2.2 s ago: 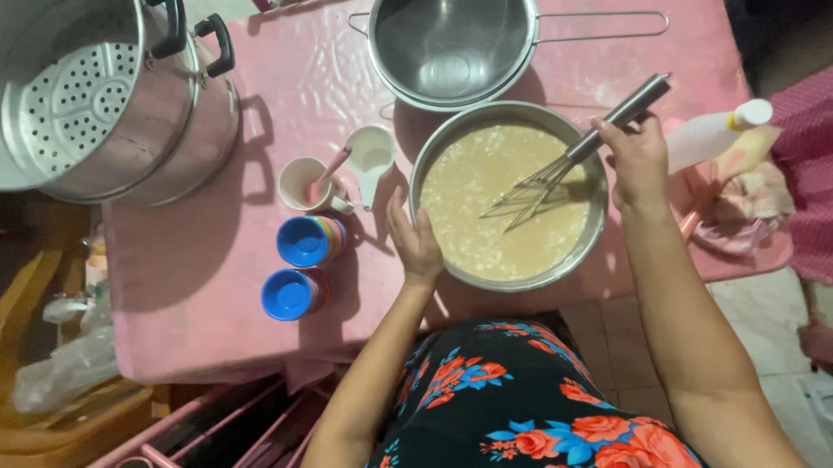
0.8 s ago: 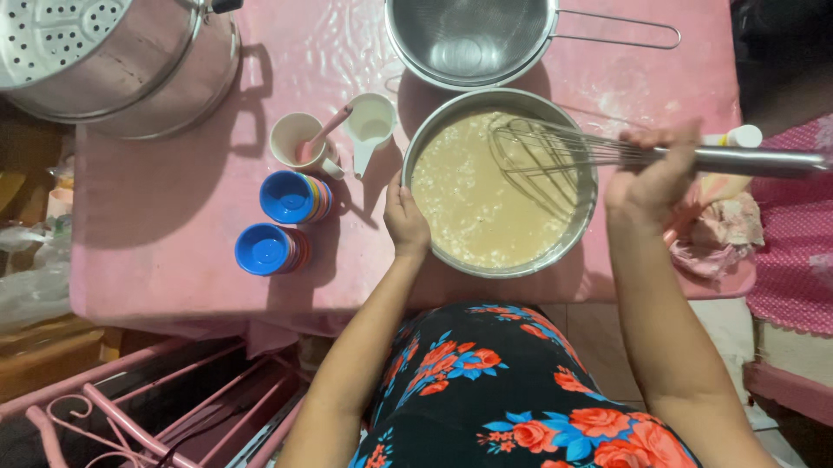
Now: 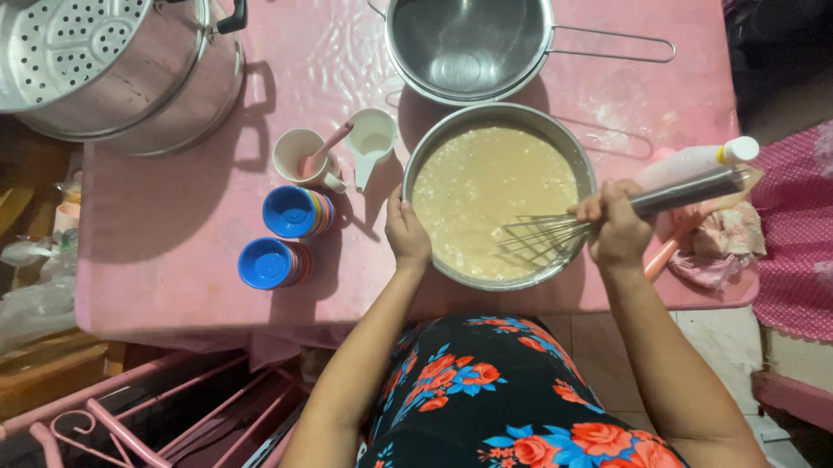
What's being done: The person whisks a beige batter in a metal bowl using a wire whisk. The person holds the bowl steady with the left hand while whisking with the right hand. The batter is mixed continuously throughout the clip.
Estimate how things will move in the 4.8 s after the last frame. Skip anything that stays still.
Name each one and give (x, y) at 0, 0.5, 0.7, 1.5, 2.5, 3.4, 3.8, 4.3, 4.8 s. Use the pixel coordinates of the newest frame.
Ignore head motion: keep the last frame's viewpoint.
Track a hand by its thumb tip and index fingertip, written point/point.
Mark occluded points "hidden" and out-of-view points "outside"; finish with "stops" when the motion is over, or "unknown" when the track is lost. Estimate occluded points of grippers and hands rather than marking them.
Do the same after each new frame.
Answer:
metal wire whisk: (617, 211) (624, 183) (622, 190) (627, 210) (581, 151) (568, 176) (646, 176) (587, 191) (596, 180)
right hand: (607, 177)/(606, 198) (633, 151)/(625, 169) (627, 155)/(617, 173) (638, 177)/(629, 192) (601, 116)/(585, 136) (581, 145)/(573, 166) (633, 147)/(638, 167) (582, 165)/(579, 181) (613, 153)/(604, 166)

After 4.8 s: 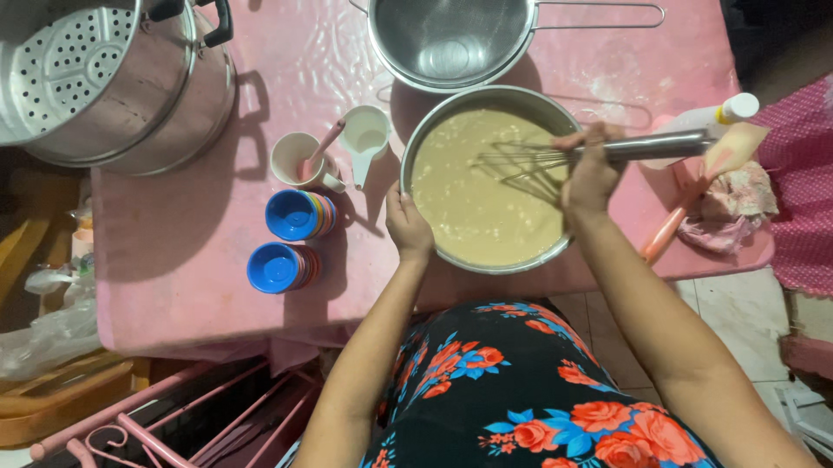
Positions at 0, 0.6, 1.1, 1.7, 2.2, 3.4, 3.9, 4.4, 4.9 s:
metal wire whisk: (592, 152) (624, 134) (614, 167) (573, 156) (637, 147) (571, 164) (609, 140) (629, 164) (574, 158)
right hand: (606, 123)/(598, 137) (616, 102)/(614, 118) (600, 139)/(601, 159) (554, 136)/(557, 143) (601, 137)/(612, 139) (544, 150)/(551, 157) (597, 115)/(605, 122) (587, 161)/(599, 157) (542, 147)/(555, 147)

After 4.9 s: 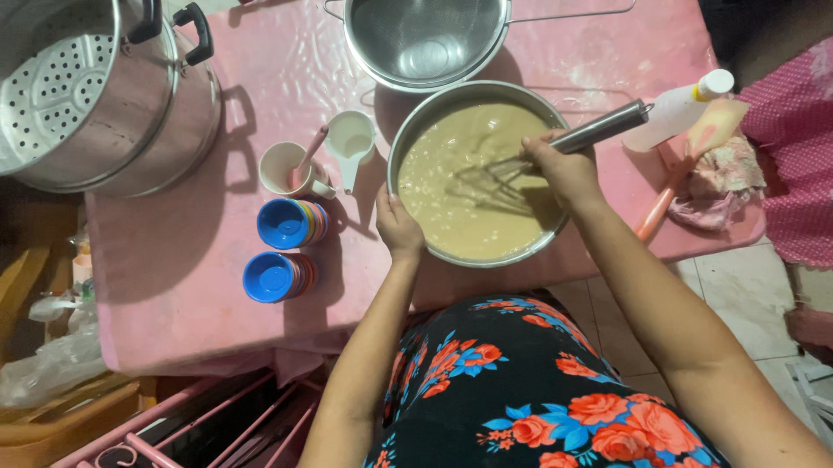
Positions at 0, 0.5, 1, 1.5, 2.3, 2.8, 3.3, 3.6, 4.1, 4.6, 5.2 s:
metal wire whisk: (553, 147) (609, 118) (585, 155) (558, 143) (564, 142) (620, 144) (550, 165) (608, 157) (560, 141) (617, 133) (570, 158)
left hand: (387, 198)/(387, 180) (393, 191)/(383, 157) stops
right hand: (521, 138)/(534, 137) (578, 106)/(593, 103) (544, 155)/(556, 152) (522, 132)/(540, 133) (543, 127)/(562, 127) (581, 156)/(589, 151) (521, 159)/(532, 153) (569, 165)/(579, 159) (533, 129)/(546, 127) (579, 140)/(591, 130) (534, 162)/(547, 155)

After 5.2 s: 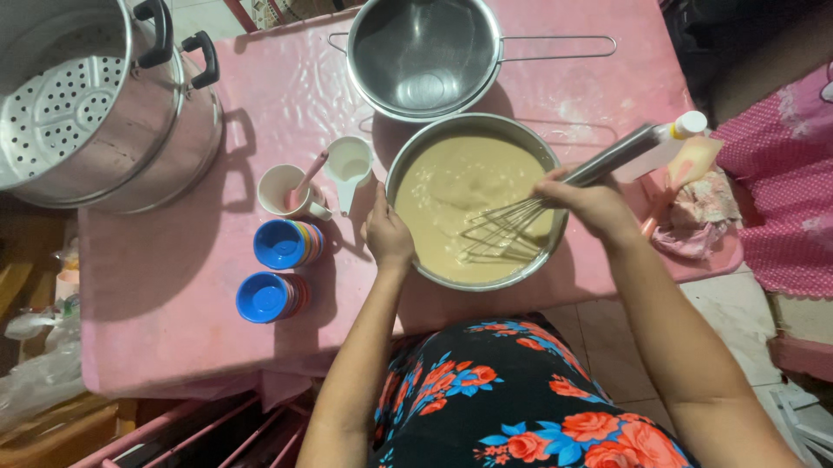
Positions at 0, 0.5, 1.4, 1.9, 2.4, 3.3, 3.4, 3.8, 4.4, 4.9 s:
metal wire whisk: (561, 186) (552, 157) (540, 183) (563, 160) (604, 170) (597, 163) (576, 163) (565, 191) (583, 145) (585, 182)
right hand: (526, 189)/(539, 183) (533, 142)/(551, 138) (504, 178)/(517, 175) (532, 153)/(547, 145) (568, 178)/(577, 171) (559, 158)/(572, 147) (544, 154)/(559, 147) (527, 193)/(536, 187) (569, 128)/(584, 126) (551, 192)/(560, 186)

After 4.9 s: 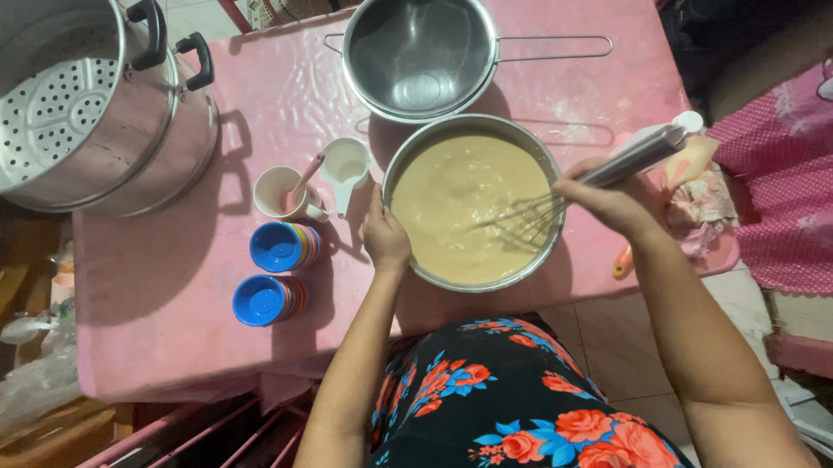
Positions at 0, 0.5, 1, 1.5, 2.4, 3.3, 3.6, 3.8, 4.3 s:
metal wire whisk: (583, 183) (536, 191) (571, 166) (592, 179) (601, 172) (579, 159) (552, 194) (602, 180) (552, 167)
right hand: (549, 193)/(558, 188) (506, 179)/(518, 178) (534, 160)/(548, 155) (551, 187)/(561, 178) (560, 181)/(568, 171) (549, 151)/(564, 151) (524, 188)/(533, 189) (581, 167)/(591, 168) (519, 155)/(531, 152)

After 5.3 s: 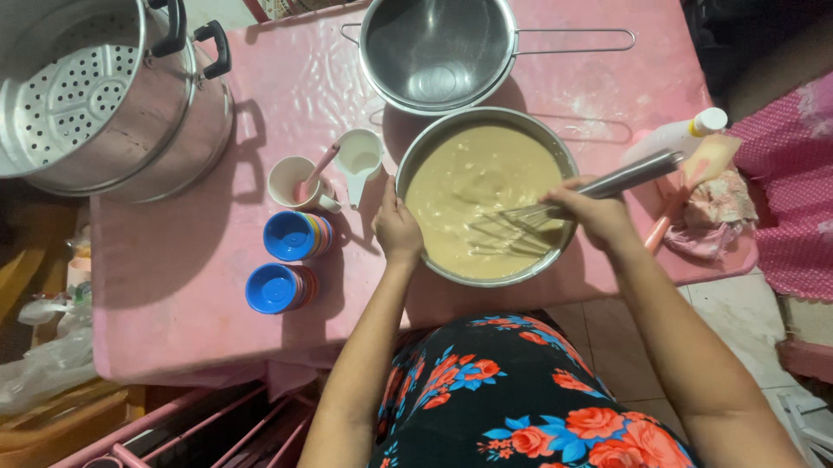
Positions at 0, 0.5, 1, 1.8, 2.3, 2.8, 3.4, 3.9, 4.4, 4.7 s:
metal wire whisk: (579, 195) (571, 178) (595, 191) (586, 194) (556, 180) (622, 166) (594, 185) (565, 172) (613, 170) (569, 174)
right hand: (539, 189)/(551, 187) (541, 165)/(554, 161) (576, 172)/(581, 172) (542, 196)/(552, 194) (531, 169)/(541, 162) (586, 160)/(598, 152) (550, 189)/(561, 181) (536, 162)/(547, 156) (575, 171)/(585, 162) (534, 171)/(545, 161)

